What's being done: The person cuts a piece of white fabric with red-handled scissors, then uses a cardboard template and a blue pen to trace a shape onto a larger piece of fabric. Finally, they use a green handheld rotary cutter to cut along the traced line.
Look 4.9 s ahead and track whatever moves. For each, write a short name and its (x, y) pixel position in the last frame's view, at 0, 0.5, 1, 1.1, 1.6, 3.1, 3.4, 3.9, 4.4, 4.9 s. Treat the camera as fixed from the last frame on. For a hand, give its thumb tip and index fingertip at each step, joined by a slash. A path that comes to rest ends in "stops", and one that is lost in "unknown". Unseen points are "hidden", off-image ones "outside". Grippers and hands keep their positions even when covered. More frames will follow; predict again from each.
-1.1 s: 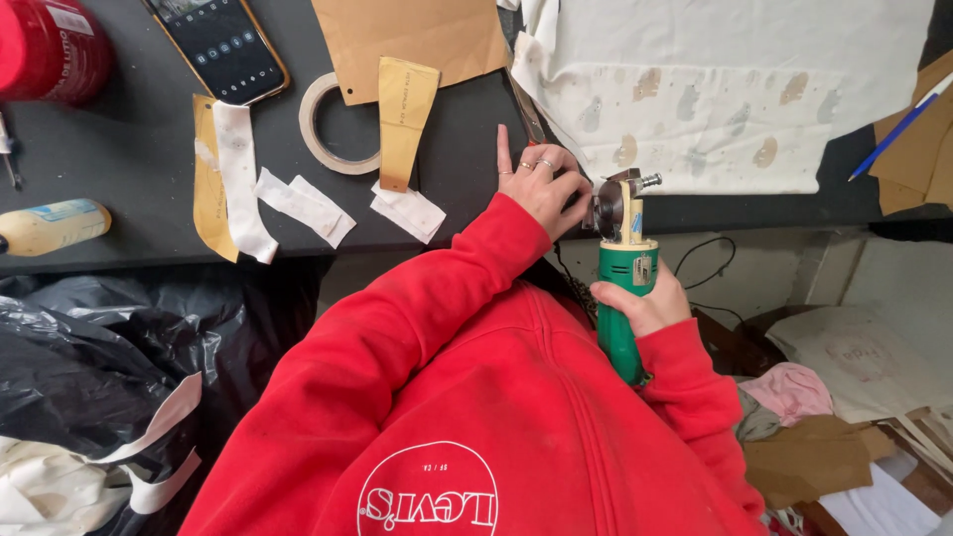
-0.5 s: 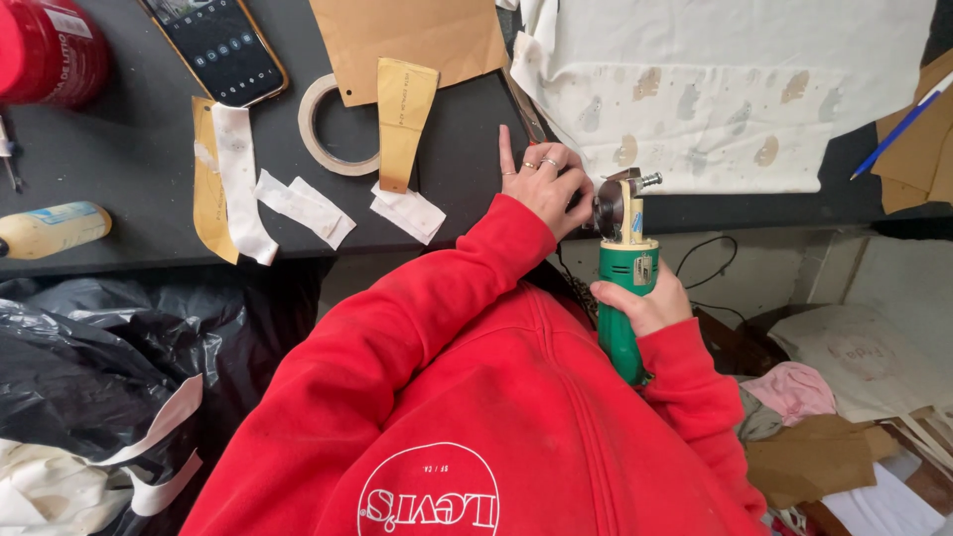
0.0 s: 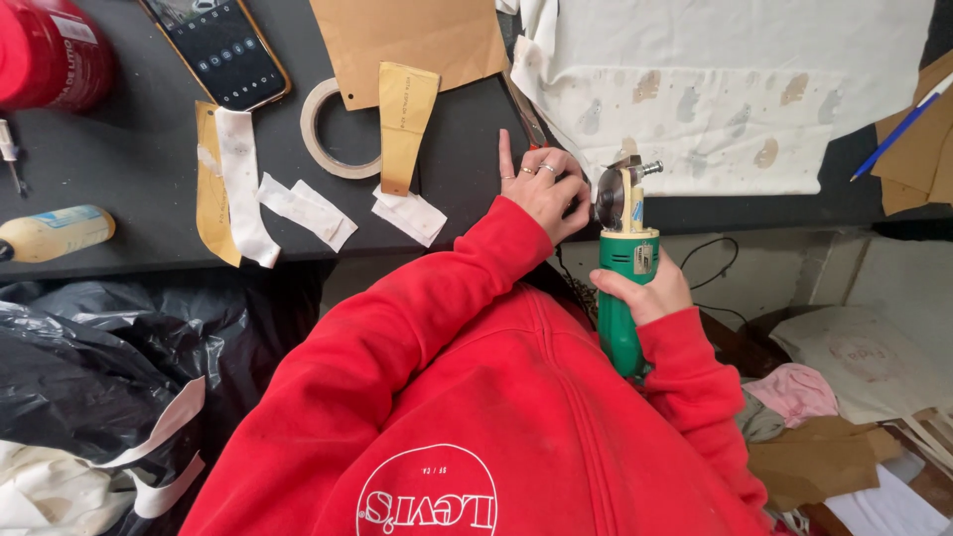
green handheld rotary cutter: (627, 261) (630, 247) (631, 215) (632, 205) (635, 157) (665, 269) (668, 250) (674, 205) (680, 149) (685, 274)
left hand: (583, 197)/(574, 197) (581, 202)/(571, 201) (573, 204)/(565, 205) (573, 206)/(565, 205) (571, 206)/(564, 203) (592, 224)/(618, 193) (593, 225)/(615, 198) (593, 224)/(614, 198) (592, 222)/(611, 198) (586, 227)/(607, 198)
right hand: (599, 274)/(617, 255) (601, 260)/(617, 239) (601, 226)/(614, 208) (601, 217)/(614, 200) (604, 172)/(616, 166) (638, 279)/(651, 262) (642, 261)/(654, 243) (647, 218)/(655, 202) (652, 163)/(659, 157) (666, 297)/(668, 265)

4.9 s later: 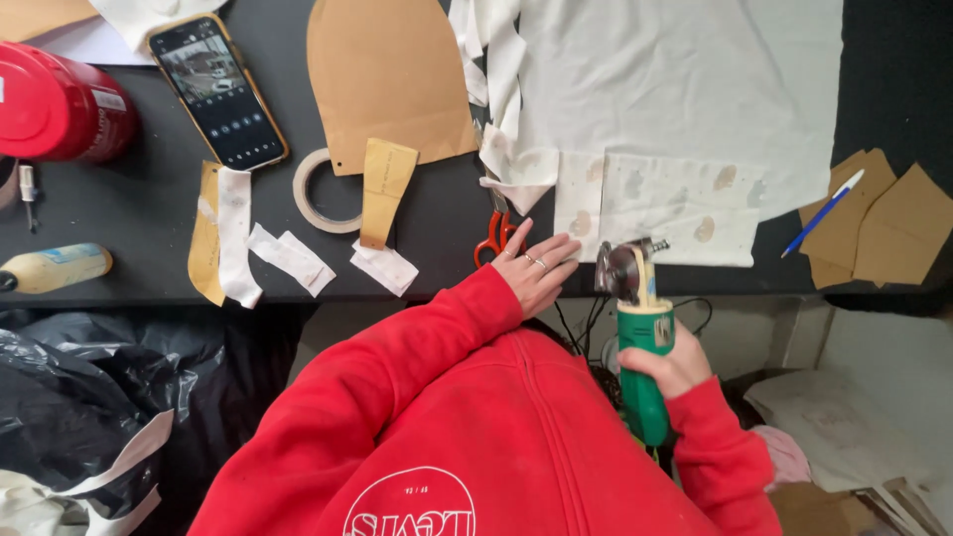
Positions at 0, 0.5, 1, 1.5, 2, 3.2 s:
green handheld rotary cutter: (645, 332) (665, 337) (662, 325) (672, 295) (680, 263) (787, 163)
left hand: (556, 285)/(574, 261) (599, 290)/(623, 248) (599, 290)/(624, 257) (601, 290)/(623, 260) (600, 293)/(623, 262) (626, 271)/(642, 248)
right hand: (627, 353)/(631, 323) (644, 352)/(653, 329) (641, 339)/(653, 322) (647, 309)/(658, 294) (656, 275)/(662, 260) (788, 197)/(778, 146)

